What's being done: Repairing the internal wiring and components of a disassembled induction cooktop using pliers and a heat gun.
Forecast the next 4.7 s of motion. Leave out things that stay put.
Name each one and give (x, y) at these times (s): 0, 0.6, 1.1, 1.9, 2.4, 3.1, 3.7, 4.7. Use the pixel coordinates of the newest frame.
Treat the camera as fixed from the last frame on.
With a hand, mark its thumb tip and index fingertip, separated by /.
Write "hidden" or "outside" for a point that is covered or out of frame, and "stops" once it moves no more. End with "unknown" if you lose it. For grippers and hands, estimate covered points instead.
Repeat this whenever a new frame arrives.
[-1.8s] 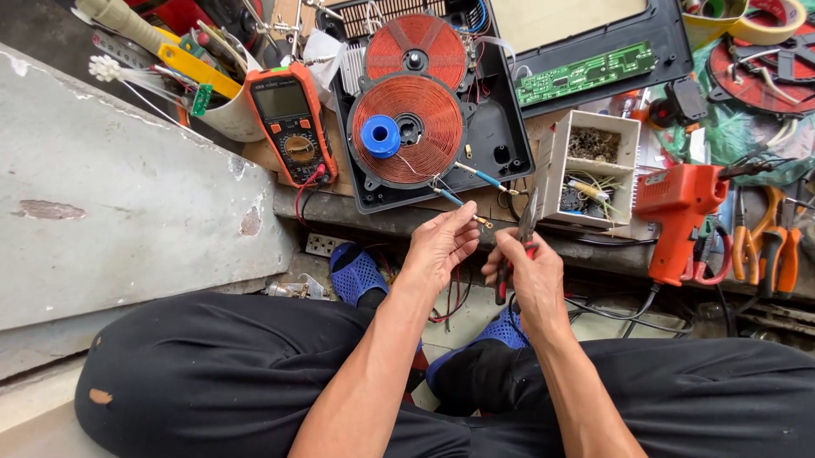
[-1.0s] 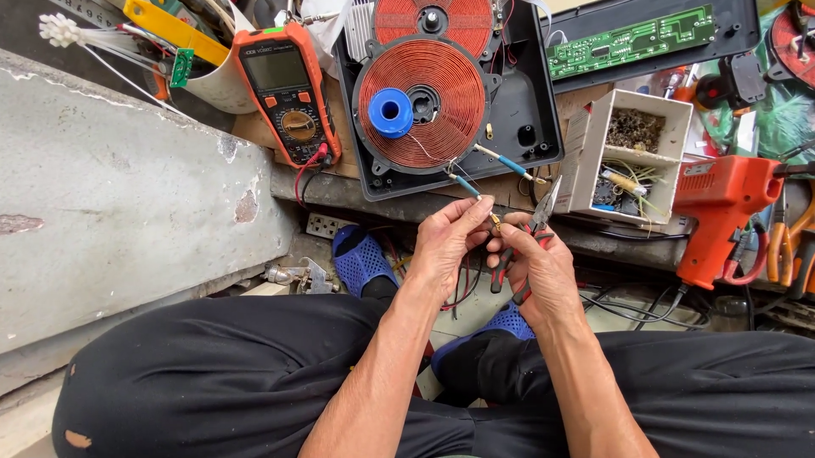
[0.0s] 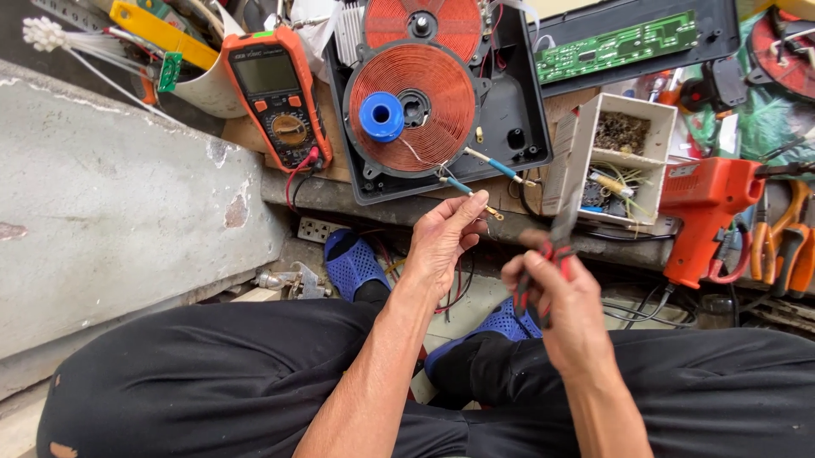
red-handled needle-nose pliers: (554, 254) (516, 266) (531, 242) (516, 215) (524, 205) (517, 256) (500, 236) (512, 237)
left hand: (482, 198)/(480, 202) (484, 191)/(484, 196) (483, 196)/(478, 190) (470, 200)/(472, 179) (475, 202)/(477, 185) (478, 199)/(482, 187) (481, 190)/(481, 183) (475, 198)/(461, 200)
right hand: (532, 258)/(528, 234) (504, 279)/(488, 273) (520, 237)/(506, 233) (487, 215)/(491, 206) (488, 221)/(499, 204) (502, 263)/(490, 280) (488, 249)/(495, 233) (499, 253)/(528, 219)

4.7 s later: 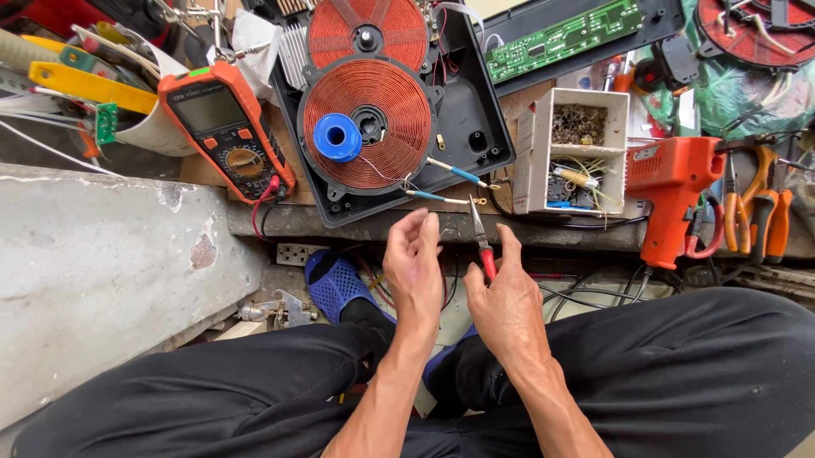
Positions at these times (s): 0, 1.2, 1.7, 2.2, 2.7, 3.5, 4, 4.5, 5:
red-handled needle-nose pliers: (485, 251) (490, 266) (490, 264) (459, 246) (406, 215) (461, 224) (469, 253) (437, 253) (453, 260)
blue-sleeved coil wire with ring terminal: (439, 198) (450, 215) (450, 212) (447, 194) (398, 186) (445, 193) (453, 210) (419, 212) (431, 213)
green-handled knife: hidden (744, 215) (744, 215) (744, 215) (744, 215) (752, 177) (790, 357) (514, 235) (517, 252)
left hand: (441, 217)/(430, 217) (510, 286)/(506, 292) (510, 286)/(505, 292) (468, 264)/(472, 262) (406, 234)/(427, 253) (461, 242)/(474, 256) (476, 272)/(495, 268) (443, 268)/(459, 283) (459, 275)/(478, 282)
right hand: (472, 270)/(500, 229) (487, 292)/(529, 235) (485, 297)/(525, 239) outside (758, 271)/(744, 257) (715, 200)/(724, 194) outside (516, 213)/(522, 190) (493, 250)/(509, 220)

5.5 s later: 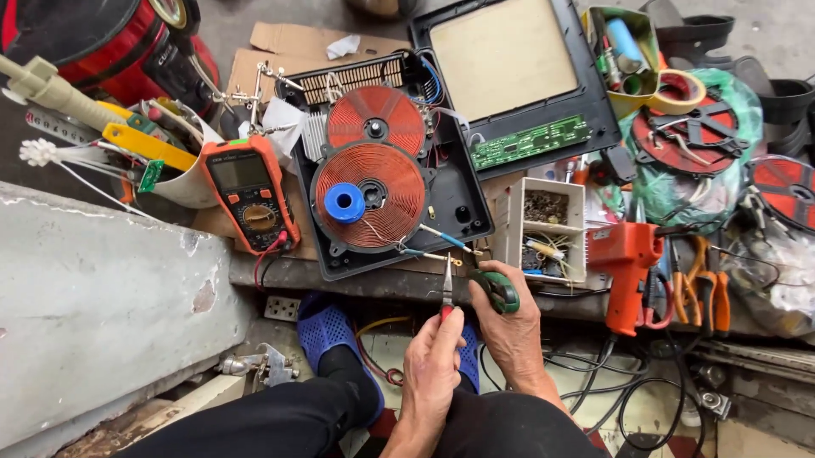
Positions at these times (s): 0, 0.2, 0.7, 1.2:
green-handled knife: (492, 284) (478, 293) (480, 284) (548, 289)
left hand: (453, 316)/(466, 331) (453, 320)/(466, 336) (454, 327)/(464, 338) (469, 337)/(468, 338)
right hand: (473, 293)/(483, 268) (467, 303)/(475, 272) (466, 295)/(476, 281) (491, 290)/(495, 280)

